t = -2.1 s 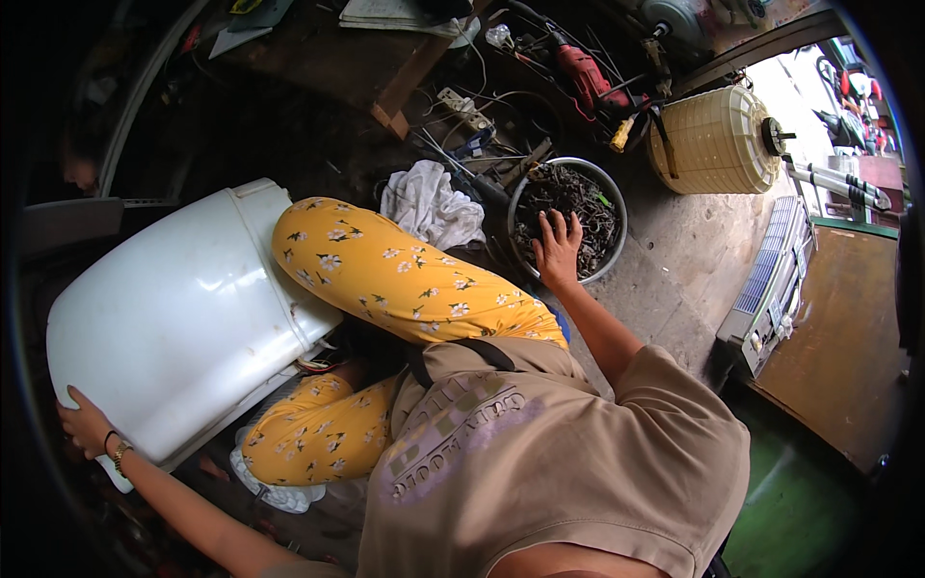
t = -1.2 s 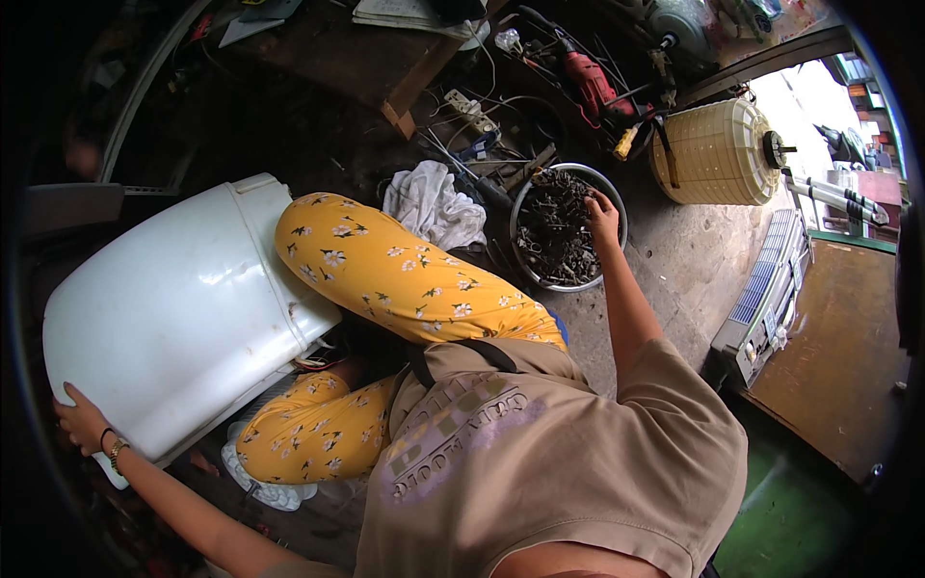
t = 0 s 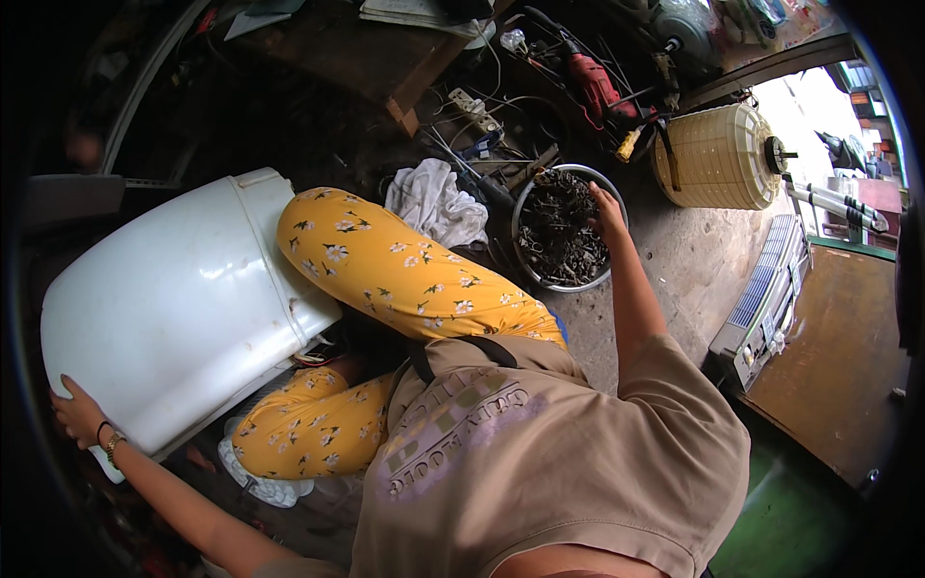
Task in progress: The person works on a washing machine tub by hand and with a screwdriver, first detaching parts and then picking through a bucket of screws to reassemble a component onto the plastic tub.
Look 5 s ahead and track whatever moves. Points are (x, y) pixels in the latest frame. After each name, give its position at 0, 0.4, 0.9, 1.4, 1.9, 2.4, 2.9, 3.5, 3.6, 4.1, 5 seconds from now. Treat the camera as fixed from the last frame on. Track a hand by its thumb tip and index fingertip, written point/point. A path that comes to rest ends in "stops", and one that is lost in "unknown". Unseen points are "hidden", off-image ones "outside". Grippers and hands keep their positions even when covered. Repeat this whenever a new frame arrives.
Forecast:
right hand: (593, 183)/(589, 186) (584, 195)/(589, 188) (606, 219)/(596, 209) (604, 244)/(604, 219) (610, 246)/(607, 215) (614, 238)/(605, 219) (602, 238)/(600, 234) (569, 207)/(578, 201) (572, 209)/(580, 202) (597, 219)/(596, 217) (548, 230)/(549, 214)

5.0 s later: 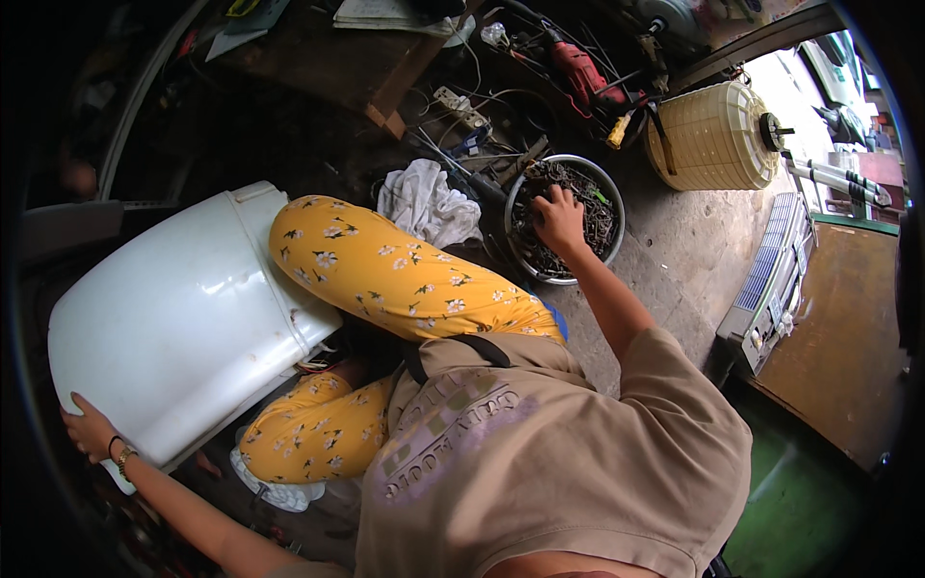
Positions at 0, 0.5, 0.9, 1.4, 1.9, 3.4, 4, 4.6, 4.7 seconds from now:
right hand: (542, 223)/(542, 207) (573, 268)/(572, 249) (566, 248)/(564, 232) (563, 200)/(572, 199) (595, 197)/(591, 198) (541, 182)/(558, 164) (579, 197)/(576, 182) (534, 212)/(544, 183) (537, 212)/(548, 184)

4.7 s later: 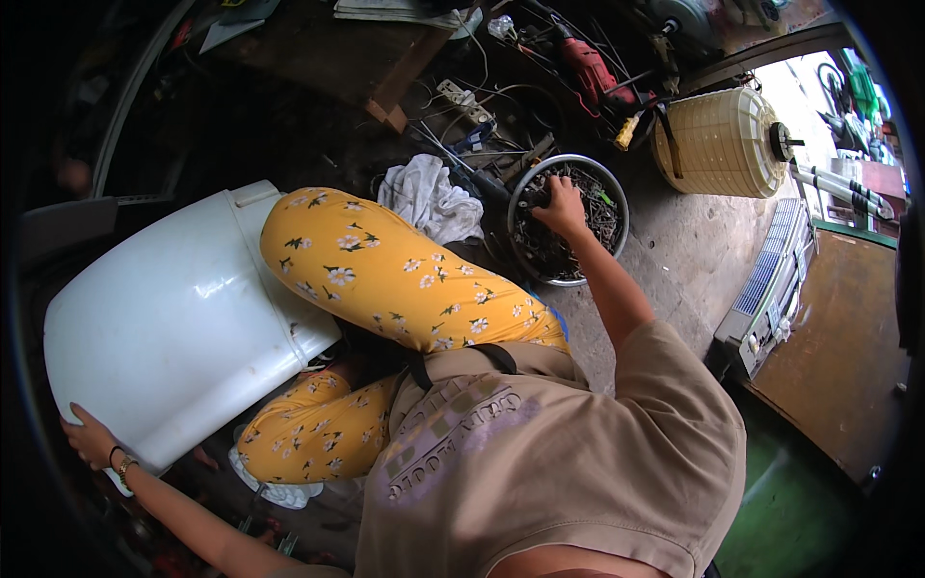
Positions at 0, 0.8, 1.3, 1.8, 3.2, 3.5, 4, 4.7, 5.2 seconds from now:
right hand: (540, 212)/(552, 184) (603, 200)/(608, 190) (588, 166)/(586, 162) (583, 184)/(585, 172) (579, 180)/(582, 181) (561, 156)/(547, 146) (529, 159)/(517, 146) (561, 211)/(556, 204) (557, 185)/(567, 171)

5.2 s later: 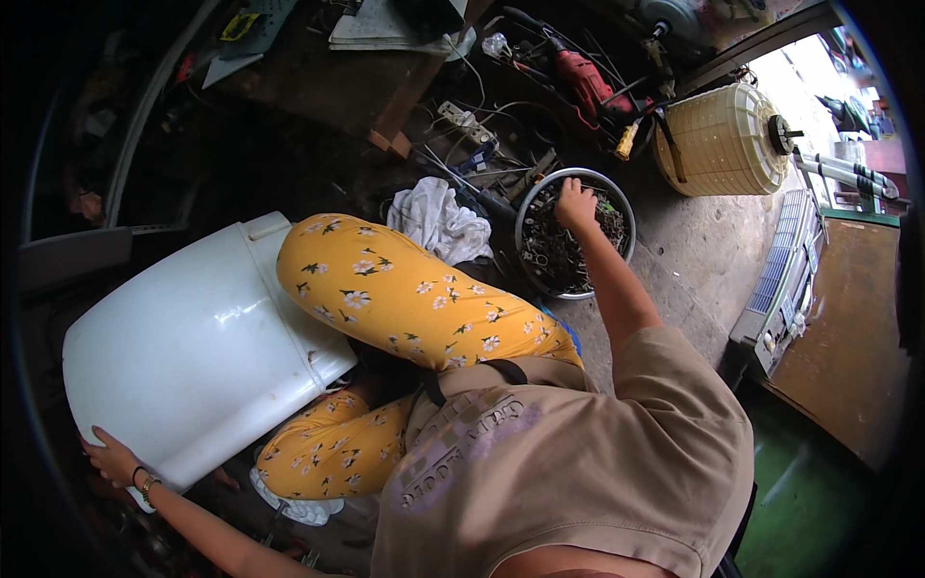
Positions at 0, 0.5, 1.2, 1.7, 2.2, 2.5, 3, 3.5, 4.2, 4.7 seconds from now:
small metal screw: hidden hidden hidden hidden hidden hidden hidden (579, 172) (534, 181) hidden
right hand: (564, 199)/(572, 184) (547, 212)/(560, 190) (528, 246)/(541, 222) (548, 244)/(541, 234) (583, 187)/(582, 184) (574, 201)/(574, 197) (585, 184)/(586, 176) (583, 170)/(581, 166) (550, 178)/(545, 167) (218, 137)/(205, 132)

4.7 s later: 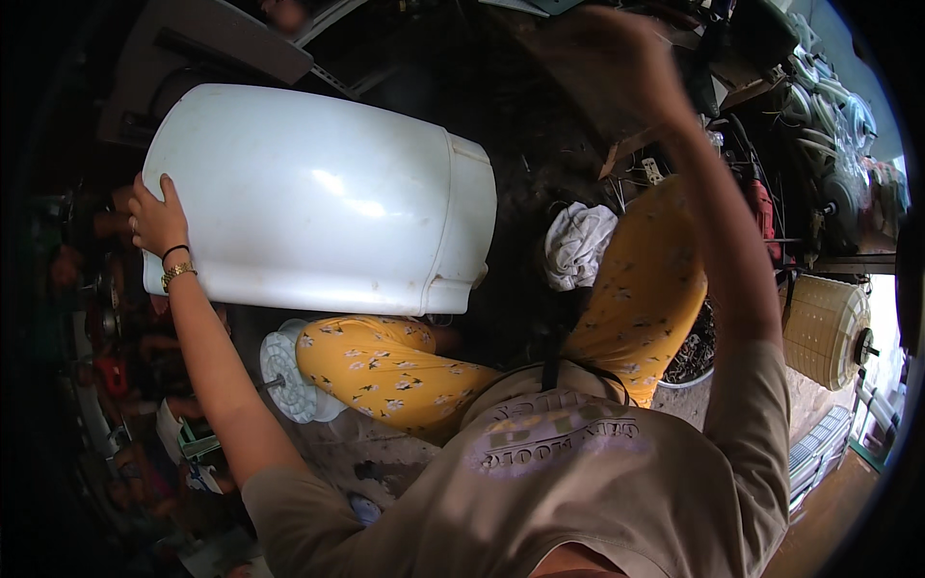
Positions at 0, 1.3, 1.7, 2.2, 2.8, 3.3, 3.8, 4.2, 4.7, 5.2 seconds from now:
white plastic washing machine tub: (315, 205) (308, 227) (307, 223) stops
blue-handled screwdriver: hidden hidden hidden hidden (653, 175) (653, 175) (654, 184) (635, 194) (585, 163) (483, 133)
left hand: (165, 175)/(140, 175) (150, 205)/(131, 212) (152, 200)/(132, 206) (156, 192)/(139, 188) (161, 185)/(139, 196) stops
right hand: (577, 55)/(568, 40) (445, 160)/(441, 153) (442, 154)/(440, 145) (445, 163)/(440, 152) (666, 211)/(662, 209) (648, 260)/(654, 255) (630, 270)/(638, 265) (635, 266)/(641, 258) (659, 284)/(657, 273) (545, 211)/(543, 196)

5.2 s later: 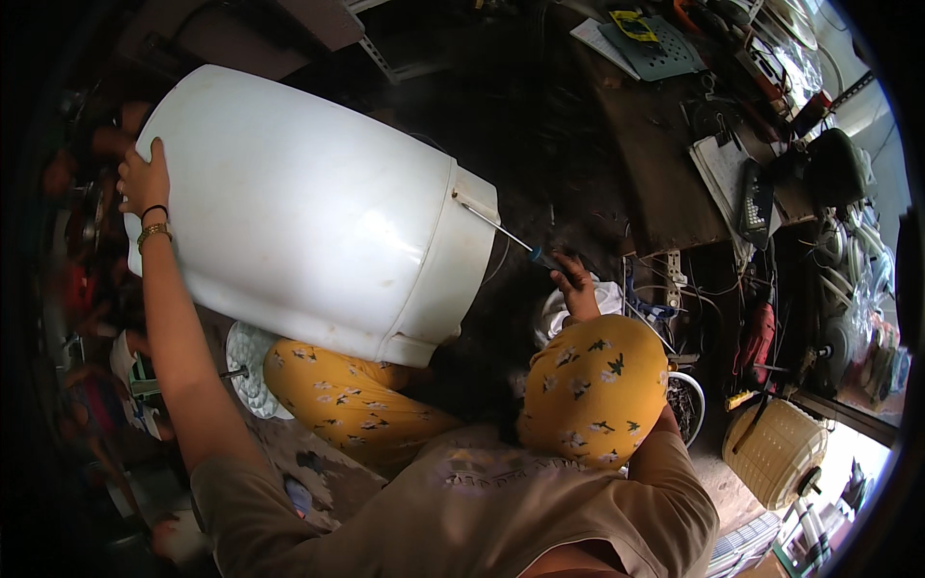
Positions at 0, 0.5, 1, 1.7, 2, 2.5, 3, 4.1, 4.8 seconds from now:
blue-handled screwdriver: (533, 251) (518, 241) (524, 235) (535, 223) stops
right hand: (552, 275)/(555, 258) (551, 271)/(552, 253) (557, 262)/(552, 244) (578, 237)/(566, 229) (566, 238)/(556, 231) (570, 240)/(555, 235) (571, 236)/(554, 237) (573, 238)/(557, 235) (568, 246)/(553, 250)

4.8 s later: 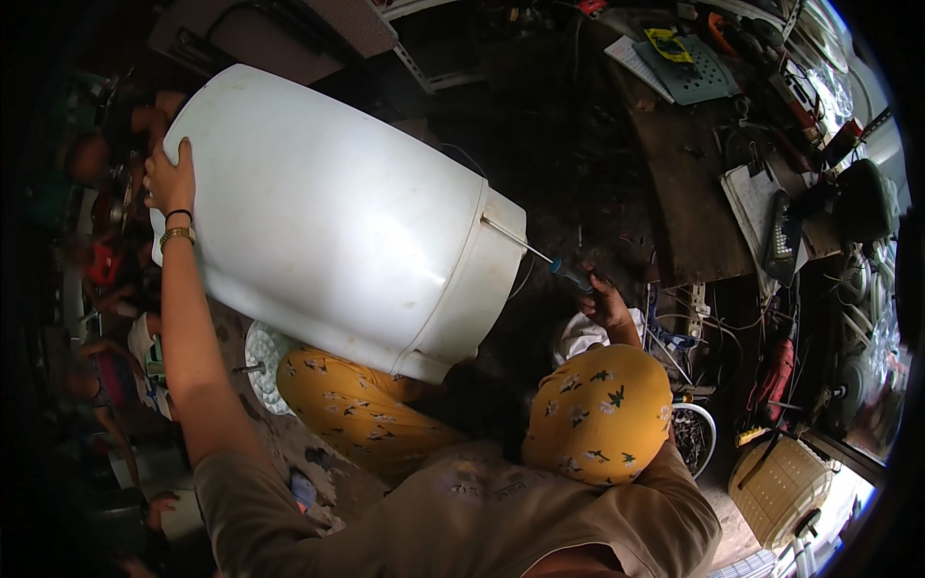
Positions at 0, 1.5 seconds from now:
right hand: (593, 270)/(577, 273) (560, 272)/(560, 277)

